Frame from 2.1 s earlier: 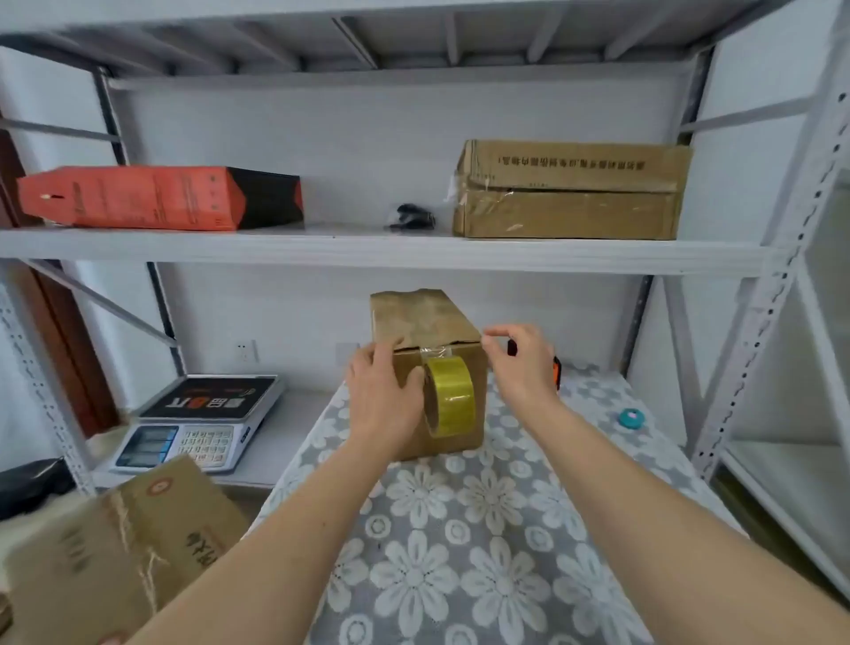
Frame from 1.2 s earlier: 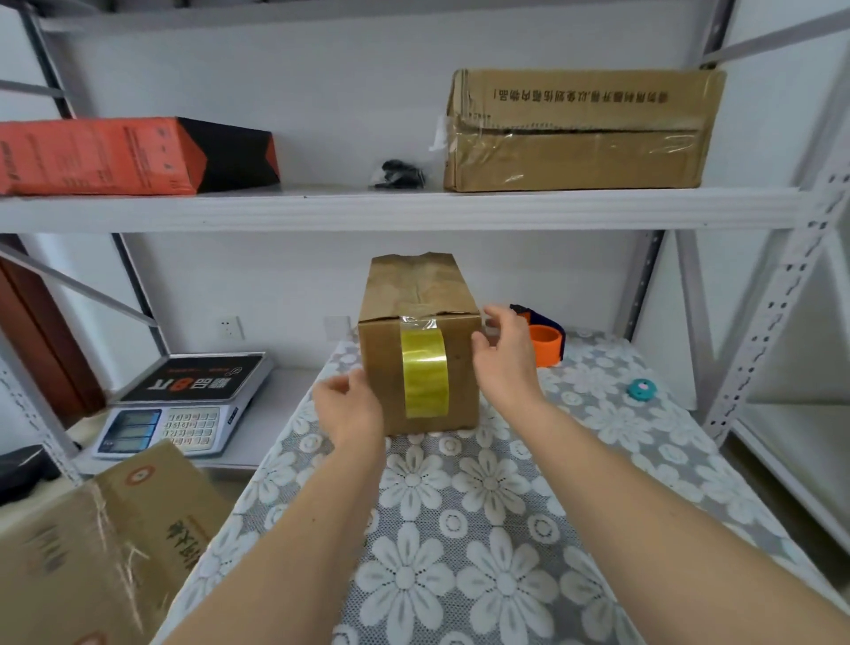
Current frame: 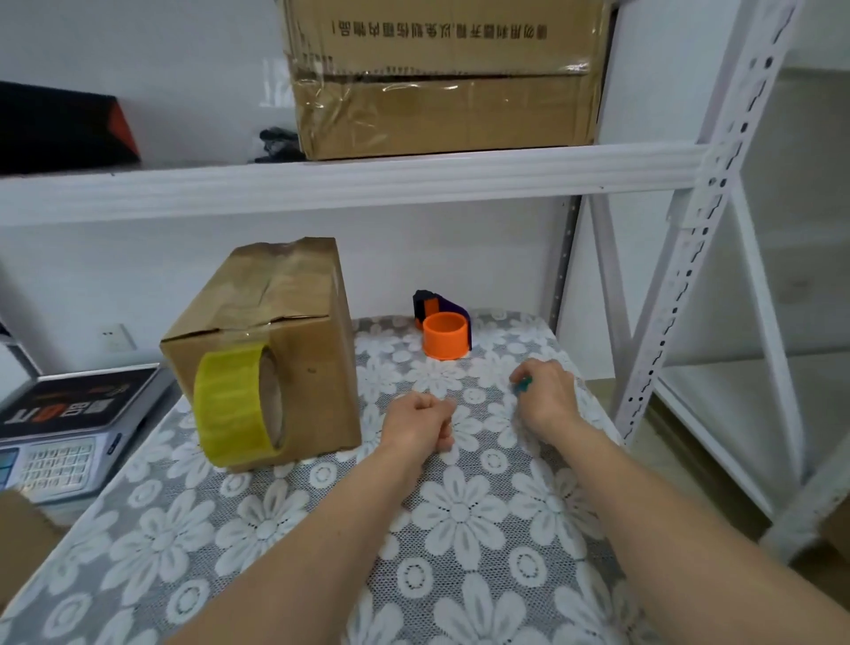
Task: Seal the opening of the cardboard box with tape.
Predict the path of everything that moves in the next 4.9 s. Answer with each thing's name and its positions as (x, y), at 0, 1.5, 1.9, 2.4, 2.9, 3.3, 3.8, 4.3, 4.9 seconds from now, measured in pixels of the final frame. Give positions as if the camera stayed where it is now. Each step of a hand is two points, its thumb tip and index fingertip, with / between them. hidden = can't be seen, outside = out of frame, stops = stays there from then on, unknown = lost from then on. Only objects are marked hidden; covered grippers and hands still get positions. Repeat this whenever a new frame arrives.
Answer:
yellow tape roll: (239, 404) (232, 409) (253, 414) (263, 410) (267, 414) (258, 414) (260, 412) (252, 417) (252, 419)
small teal cutter: (523, 384) (237, 294) (248, 304) (226, 316) (217, 332) (227, 334) (227, 344) (223, 345) (220, 349)
left hand: (451, 405)/(446, 412) (219, 358)/(247, 379) (243, 360)/(277, 393) (254, 345)/(271, 371) (246, 340)/(277, 370) (252, 339)/(267, 367) (248, 374)/(245, 381) (244, 372)/(234, 384) (248, 372)/(239, 387)
right hand: (535, 393)/(513, 381) (236, 287)/(248, 288) (244, 302)/(258, 301) (225, 315)/(237, 311) (221, 332)/(235, 331) (232, 333)/(249, 332) (240, 335)/(256, 336) (233, 338)/(250, 333) (235, 339)/(252, 342)

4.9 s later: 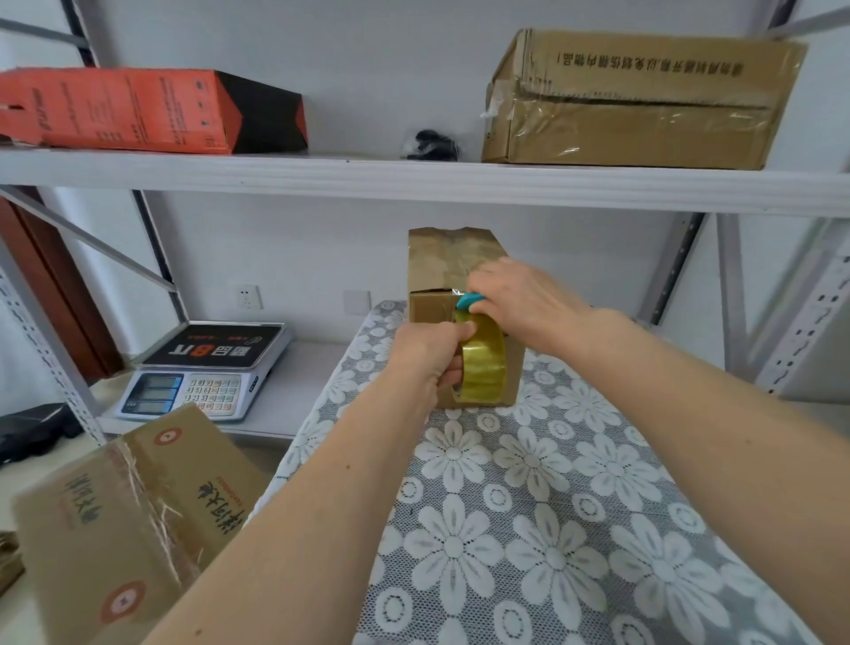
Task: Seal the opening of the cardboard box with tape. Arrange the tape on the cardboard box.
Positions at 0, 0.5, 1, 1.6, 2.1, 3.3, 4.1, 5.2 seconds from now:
yellow tape roll: (479, 359) (480, 359) (479, 357) (462, 389) (488, 398) (468, 446) stops
small teal cutter: (469, 302) (466, 301) (489, 301) (517, 309) (548, 361) (553, 444) stops
left hand: (477, 324)/(468, 334) (477, 324)/(469, 332) (475, 324)/(467, 331) (468, 366)/(464, 363) (503, 397)/(484, 404) (456, 356)/(450, 323) (418, 335)/(437, 280) (424, 334)/(438, 283)
right hand: (466, 297)/(475, 302) (464, 294)/(472, 297) (486, 296)/(496, 302) (515, 307)/(509, 305) (550, 361)/(538, 338) (511, 329)/(520, 309) (451, 291)/(474, 270) (466, 296)/(480, 269)

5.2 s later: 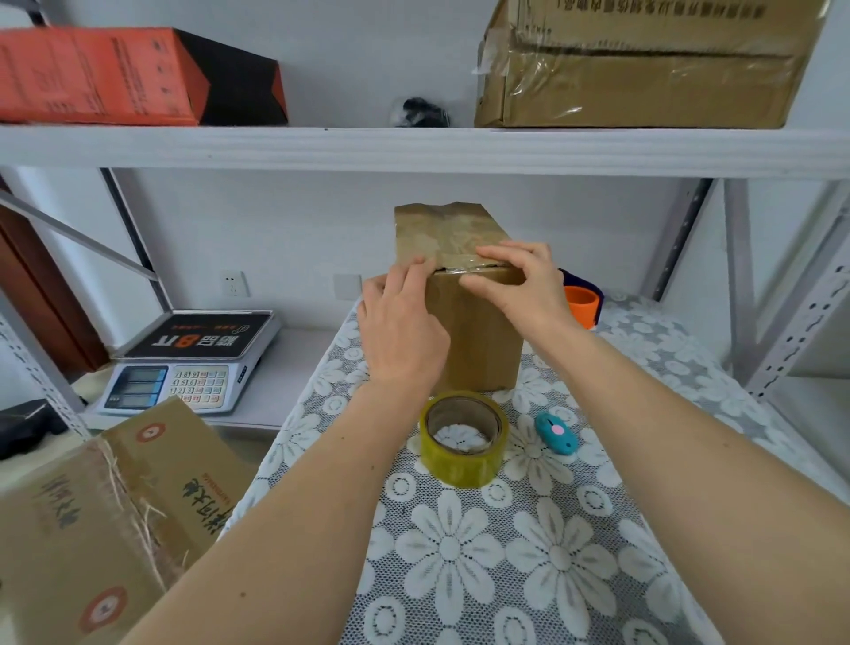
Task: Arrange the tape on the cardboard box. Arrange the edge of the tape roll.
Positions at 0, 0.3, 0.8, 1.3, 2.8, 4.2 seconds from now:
yellow tape roll: (464, 438) (464, 438) (464, 438) (464, 438) (498, 434) (504, 439)
left hand: (413, 319)/(428, 262) (414, 322)/(430, 263) (412, 324)/(428, 259) (409, 318)/(429, 253) (515, 436)/(508, 448) (540, 486)/(555, 471)
right hand: (459, 275)/(474, 246) (470, 276)/(476, 249) (484, 287)/(481, 252) (520, 294)/(503, 247) (539, 442)/(522, 405) (551, 458)/(540, 407)

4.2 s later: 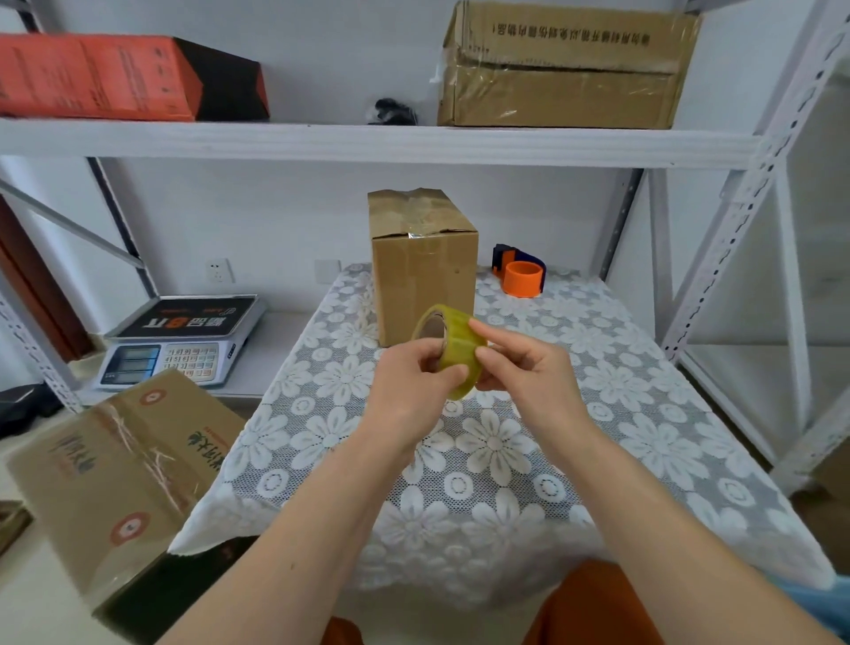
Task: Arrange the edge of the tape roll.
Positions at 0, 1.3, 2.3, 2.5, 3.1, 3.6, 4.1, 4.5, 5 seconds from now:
yellow tape roll: (449, 350) (465, 340) (458, 350) (460, 348) (469, 349) (459, 372) (464, 366) (452, 372) (458, 374)
left hand: (469, 370)/(478, 359) (475, 363)/(479, 347) (464, 333)/(463, 340) (461, 323)/(472, 336) (472, 373)/(483, 347) (465, 392)/(464, 365) (473, 385)/(468, 361) (466, 392)/(459, 366) (465, 395)/(463, 369)
right hand: (477, 354)/(470, 321) (450, 320)/(444, 330) (474, 336)/(440, 332) (473, 335)/(446, 332) (479, 348)/(471, 322) (457, 373)/(455, 362) (465, 370)/(466, 355) (457, 375)/(456, 366) (461, 373)/(455, 358)

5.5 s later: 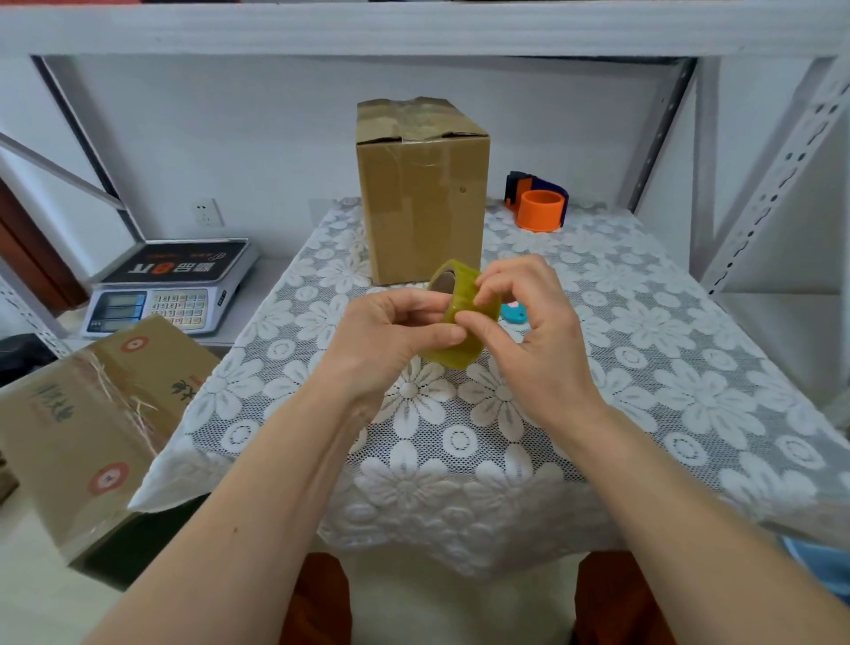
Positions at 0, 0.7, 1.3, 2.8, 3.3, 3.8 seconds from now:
yellow tape roll: (462, 313) (450, 320) (463, 324) (494, 295) stops
left hand: (466, 340)/(464, 307) (461, 353)/(458, 320) (468, 353)/(469, 323) (498, 333)/(482, 306) (491, 343)/(476, 314) (497, 336)/(480, 309)
right hand: (460, 312)/(468, 307) (451, 328)/(455, 324) (456, 327)/(459, 320) (485, 297)/(480, 288) (474, 307)/(473, 288) (472, 307)/(475, 282)

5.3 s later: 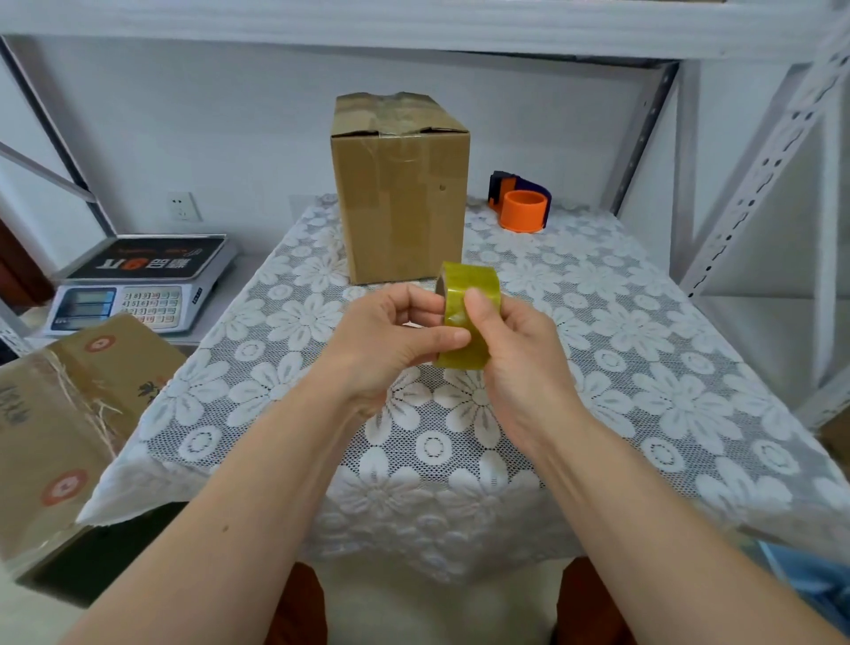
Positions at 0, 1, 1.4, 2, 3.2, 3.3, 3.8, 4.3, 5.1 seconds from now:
yellow tape roll: (467, 314) (468, 313) (465, 309) (466, 315) (483, 336) (489, 331) (486, 329) stops
left hand: (467, 342)/(454, 313) (469, 341)/(458, 312) (463, 335)/(451, 305) (470, 338)/(455, 314) (474, 307)/(478, 310) (486, 317)/(482, 313) (471, 311)/(475, 301) (468, 307)/(473, 313) (488, 323)/(492, 311)
right hand: (464, 291)/(441, 306) (481, 287)/(441, 297) (492, 279)/(434, 289) (489, 287)/(448, 300) (493, 288)/(469, 299) (498, 286)/(478, 296) (495, 288)/(485, 316) (490, 289)/(489, 320) (487, 300)/(485, 318)

